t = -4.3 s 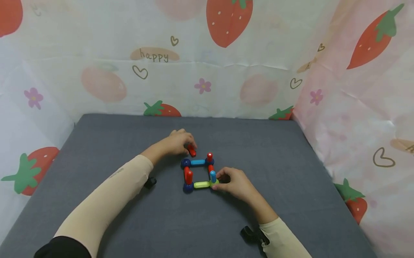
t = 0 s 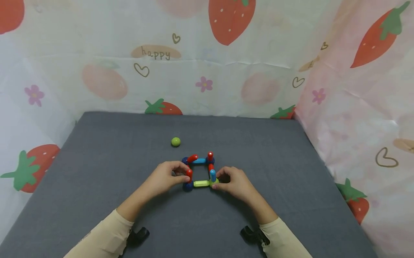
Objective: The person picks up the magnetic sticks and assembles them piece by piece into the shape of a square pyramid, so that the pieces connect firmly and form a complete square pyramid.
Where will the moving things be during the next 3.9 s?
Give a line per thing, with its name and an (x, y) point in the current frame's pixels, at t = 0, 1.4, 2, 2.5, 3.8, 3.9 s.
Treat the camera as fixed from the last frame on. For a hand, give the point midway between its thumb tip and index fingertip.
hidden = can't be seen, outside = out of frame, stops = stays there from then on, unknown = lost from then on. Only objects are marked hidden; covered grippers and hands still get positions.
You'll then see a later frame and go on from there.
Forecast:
right hand: (211, 178) (204, 172) (201, 172) (206, 166) (202, 160) (202, 160)

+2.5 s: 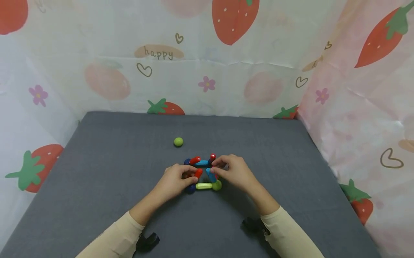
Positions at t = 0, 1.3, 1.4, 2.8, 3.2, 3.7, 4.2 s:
left hand: (197, 173) (197, 173) (197, 173) (197, 173) (194, 172) (184, 152) (179, 138)
right hand: (209, 166) (204, 160) (205, 161) (215, 176) (214, 182) stops

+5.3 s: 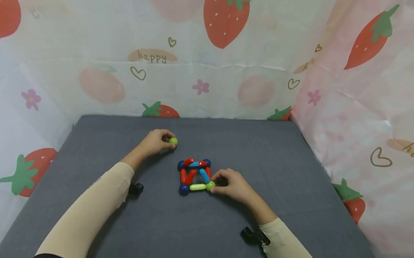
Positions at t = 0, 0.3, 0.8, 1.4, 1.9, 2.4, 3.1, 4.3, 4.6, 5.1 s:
green magnetic ball: (173, 142) (174, 138) (182, 143) (194, 155) (196, 161) (196, 164) stops
left hand: (175, 141) (176, 139) (183, 144) (194, 154) (196, 160) (197, 164) (198, 165) (188, 163) (185, 169) (186, 178)

